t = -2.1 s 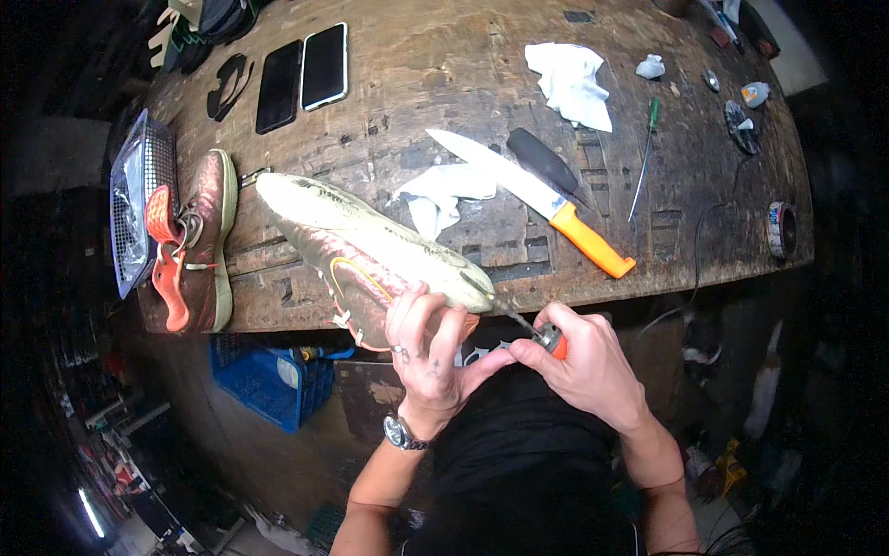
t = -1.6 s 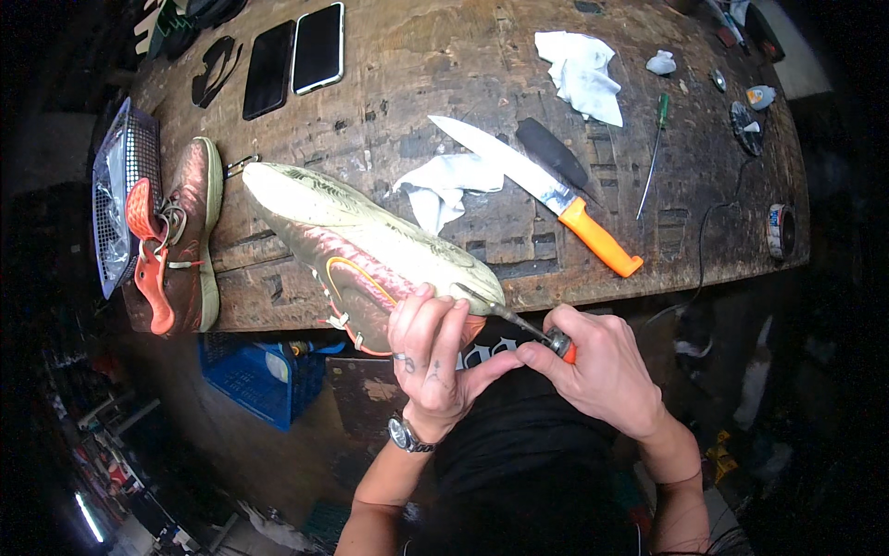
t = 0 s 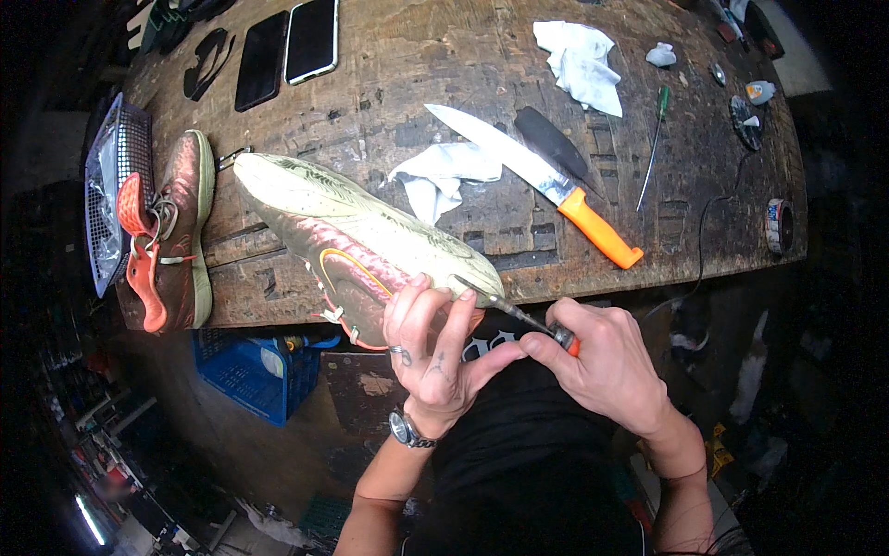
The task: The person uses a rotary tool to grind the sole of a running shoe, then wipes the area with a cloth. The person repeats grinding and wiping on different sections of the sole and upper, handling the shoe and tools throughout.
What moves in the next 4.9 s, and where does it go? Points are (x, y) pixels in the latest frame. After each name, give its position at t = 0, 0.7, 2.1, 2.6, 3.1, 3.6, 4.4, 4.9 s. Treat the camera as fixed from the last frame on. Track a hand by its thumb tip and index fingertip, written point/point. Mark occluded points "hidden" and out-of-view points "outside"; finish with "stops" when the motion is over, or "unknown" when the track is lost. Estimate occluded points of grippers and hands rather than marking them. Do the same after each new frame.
right hand: (518, 345)/(564, 339) (517, 340)/(565, 335) (517, 342)/(567, 337) (528, 350)/(570, 343) (534, 352)/(564, 351) (529, 349)/(558, 346) (526, 343)/(575, 344) (518, 338)/(577, 339)

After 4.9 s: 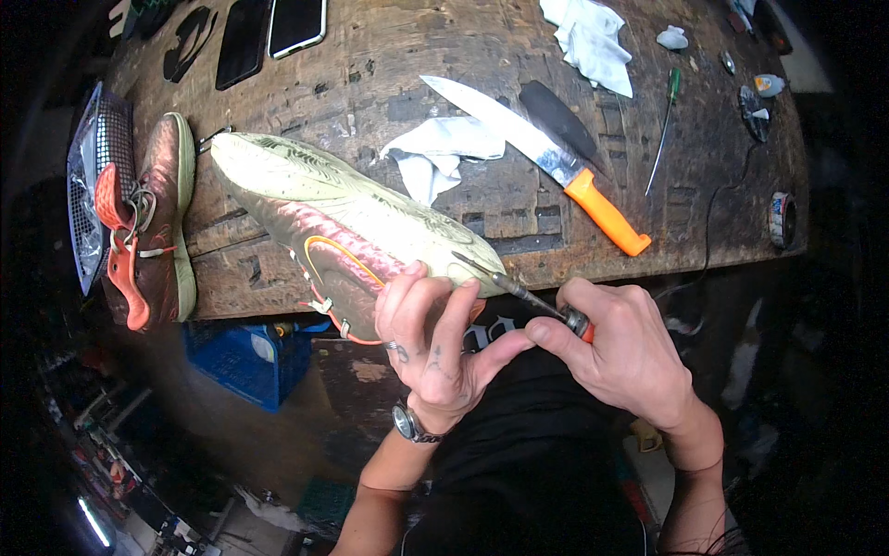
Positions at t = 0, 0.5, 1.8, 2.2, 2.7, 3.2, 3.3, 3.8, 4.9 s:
brown and orange running shoe with pale green sole: (347, 231) (349, 229) (346, 209) (343, 207) (338, 209) (335, 209) (335, 210) (328, 216) (337, 209)
orange rotary tool: (578, 324) (559, 307) (684, 205) (647, 177) stops
white wiping cloth: (438, 150) (438, 150) (438, 150) (438, 150) (440, 219) (470, 238) (467, 235) (434, 214) (371, 263)
left hand: (533, 333)/(471, 283) (508, 318)/(470, 286) (487, 308)/(448, 256) (470, 300)/(421, 236) (472, 301)/(421, 236) (470, 300)/(424, 238) (469, 301)/(423, 238) (471, 300)/(395, 242) (380, 235)/(375, 230)
right hand: (524, 331)/(583, 331) (511, 316)/(557, 290) (662, 229)/(683, 150) (546, 163)/(547, 104) (452, 201)/(432, 190) (471, 237)/(463, 231) (470, 232)/(465, 226) (432, 209)/(429, 196) (600, 276)/(602, 247)

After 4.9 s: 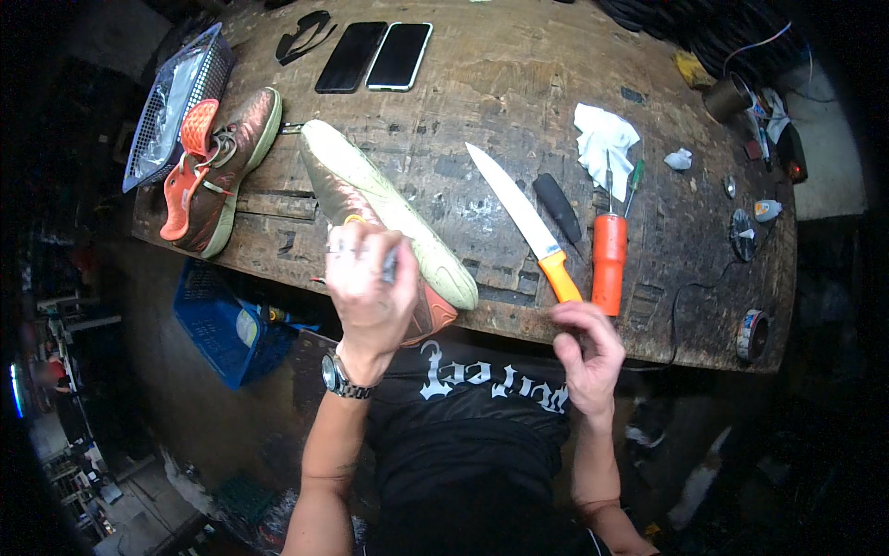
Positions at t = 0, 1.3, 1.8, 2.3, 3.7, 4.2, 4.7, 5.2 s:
orange rotary tool: (608, 260) (542, 359) (531, 355) (518, 352) stops
white wiping cloth: (389, 261) (417, 299) (403, 287) hidden hidden hidden hidden hidden
left hand: (402, 247)/(401, 240) (438, 297)/(429, 287) (442, 310)/(447, 284) (482, 364)/(452, 328) (492, 362)/(451, 341) stops
right hand: (558, 335)/(566, 313) (525, 402)/(545, 330) (516, 388)/(526, 327) (496, 388)/(514, 334) (494, 384)/(516, 338) stops

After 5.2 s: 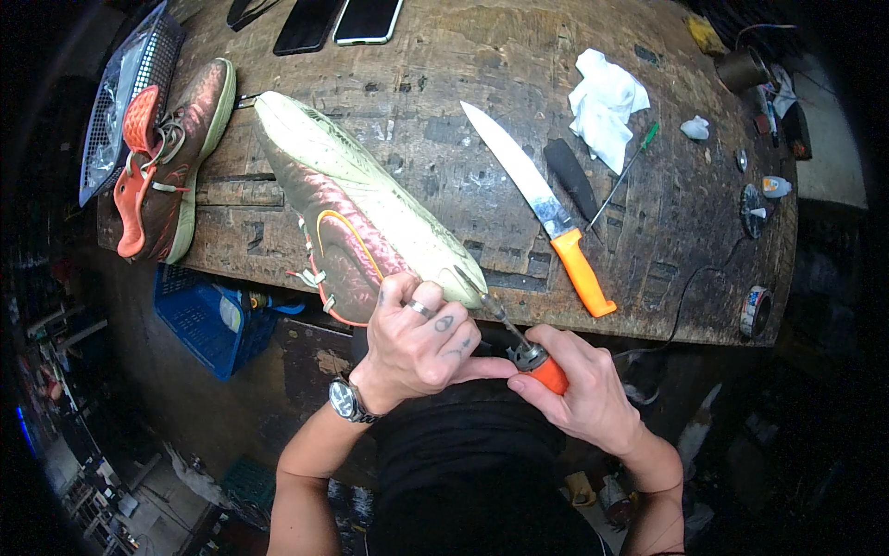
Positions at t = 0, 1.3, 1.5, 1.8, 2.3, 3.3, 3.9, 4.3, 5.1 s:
brown and orange running shoe with pale green sole: (357, 210) (357, 212) (356, 211) (358, 211) (358, 209) (359, 209) (376, 220) stops
orange rotary tool: (540, 368) (538, 372) (537, 372) (535, 372) (539, 367) (544, 369) (561, 387) (582, 387) (608, 374)
white wiping cloth: hidden hidden hidden hidden hidden hidden (394, 242) (513, 331) (408, 302)
left hand: (505, 359)/(457, 343) (502, 364)/(454, 342) (501, 364)/(455, 342) (499, 366)/(457, 340) (504, 358)/(457, 339) (506, 361)/(458, 342) (393, 254)/(386, 230) (485, 328)/(508, 316) (430, 287)/(431, 278)
right hand: (509, 386)/(531, 335) (507, 387)/(529, 338) (509, 387)/(529, 341) (504, 391)/(524, 340) (506, 384)/(530, 331) (510, 390)/(532, 333) (548, 395)/(560, 352) (574, 393)/(581, 347) (621, 369)/(617, 326)

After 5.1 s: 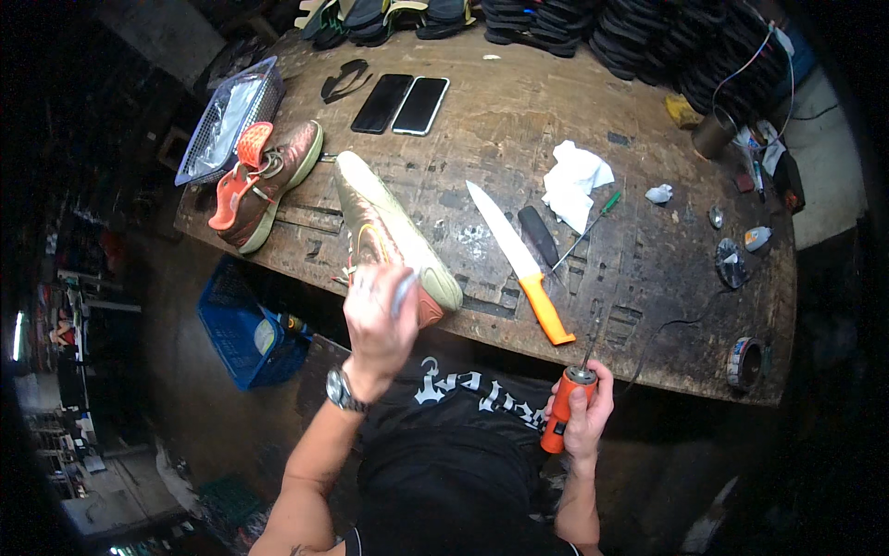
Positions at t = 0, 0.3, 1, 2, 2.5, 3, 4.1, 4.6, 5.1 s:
orange rotary tool: (569, 400) (566, 399) (563, 405) (488, 361) stops
white wiping cloth: (403, 291) (439, 267) (462, 336) hidden hidden hidden hidden hidden hidden
left hand: (420, 287)/(419, 274) (442, 292)/(445, 276) (464, 361)/(464, 350) (478, 343)/(444, 323) stops
right hand: (577, 389)/(583, 362) (574, 387)/(579, 361) (569, 396)/(574, 365) (467, 358)/(479, 342) stops

